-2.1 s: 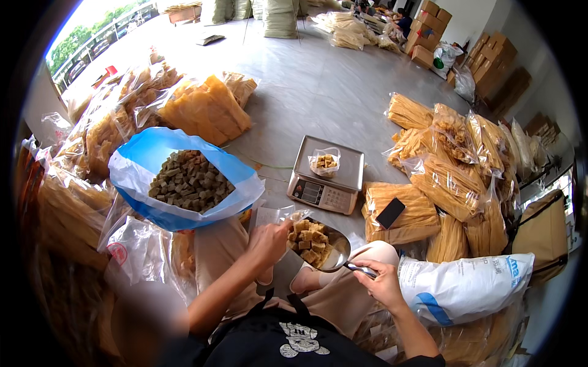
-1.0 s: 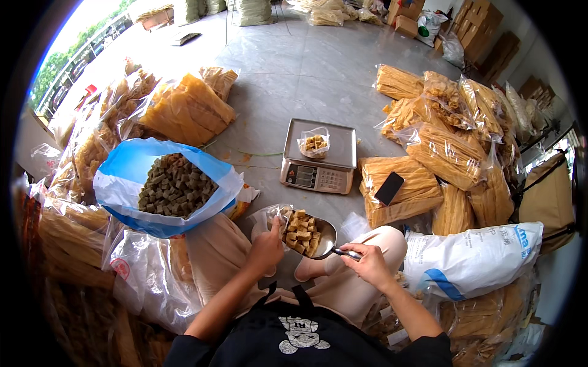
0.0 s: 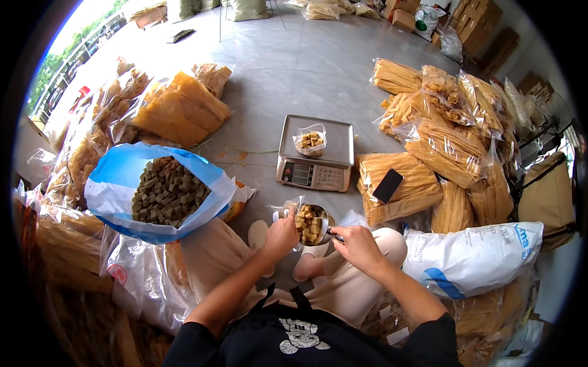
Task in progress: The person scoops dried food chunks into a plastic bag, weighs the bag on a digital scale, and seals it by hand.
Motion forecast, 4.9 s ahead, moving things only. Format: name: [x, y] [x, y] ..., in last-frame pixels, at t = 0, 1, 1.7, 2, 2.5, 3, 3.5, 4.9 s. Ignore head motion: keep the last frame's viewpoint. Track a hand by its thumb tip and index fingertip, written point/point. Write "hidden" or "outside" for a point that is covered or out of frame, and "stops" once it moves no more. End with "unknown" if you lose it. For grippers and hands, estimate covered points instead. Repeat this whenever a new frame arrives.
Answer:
metal scoop: [315, 226] [307, 188] [332, 200] [340, 234] [340, 226] stops
small clear plastic bag of dried chunks: [292, 213] [288, 205] [285, 224] [284, 225] [283, 222] [291, 205] [291, 219] [312, 142]
small clear zip bag of dried chunks: [311, 140] [311, 140] [311, 140] [311, 140] [311, 140] [311, 140] [312, 144] [374, 175]
left hand: [293, 229]/[292, 208] [287, 227]/[281, 208] [274, 243]/[272, 243] [270, 243]/[269, 244] [268, 239]/[266, 239] [277, 228]/[278, 229] [274, 238]/[274, 236] [304, 159]/[299, 157]
right hand: [336, 241]/[336, 233] [336, 205]/[335, 204] [358, 227]/[359, 221] [348, 263]/[351, 261] [318, 220]/[312, 217] [302, 207]/[301, 207] [328, 141]/[345, 129] [395, 177]/[391, 171]

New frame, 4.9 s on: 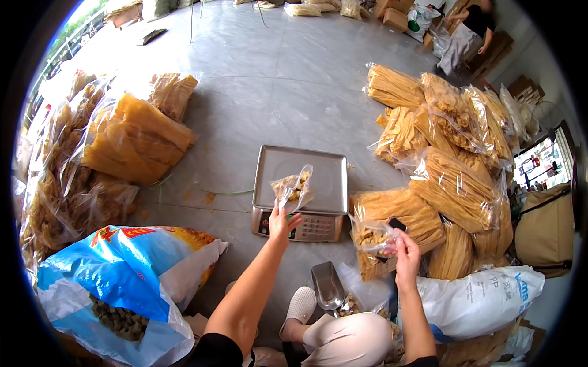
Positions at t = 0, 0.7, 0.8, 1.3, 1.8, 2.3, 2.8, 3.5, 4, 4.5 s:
small clear zip bag of dried chunks: [374, 239] [333, 269] [333, 277] [328, 291] [296, 272] [315, 312] [320, 317] [331, 318] [334, 321] [376, 347]
left hand: [283, 206]/[277, 199] [305, 272]/[307, 253] [303, 274]/[305, 270] [302, 297]/[307, 295] [286, 292]/[285, 293] [303, 305]/[303, 304] [291, 315]/[293, 320] [328, 309]/[332, 313] [294, 310]/[297, 315] [379, 351]/[398, 336]
right hand: [399, 238]/[394, 229] [364, 263]/[356, 257] [362, 267]/[355, 262] [363, 274]/[356, 269] [318, 296]/[309, 267] [312, 307]/[313, 299] [361, 301]/[366, 296] [392, 307]/[398, 296] [395, 301]/[386, 300] [398, 341]/[395, 339]

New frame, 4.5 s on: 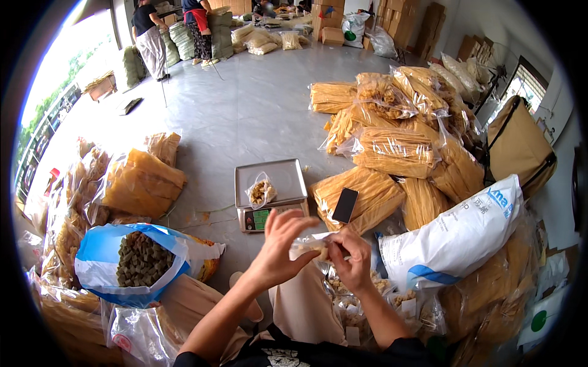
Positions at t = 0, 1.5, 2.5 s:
small clear zip bag of dried chunks: [312, 247] [341, 260] [395, 314]
left hand: [316, 249]/[318, 227] [297, 234]/[296, 230] [300, 251]/[304, 238]
right hand: [331, 241]/[329, 240] [397, 246]/[394, 249] [414, 291]/[415, 296]

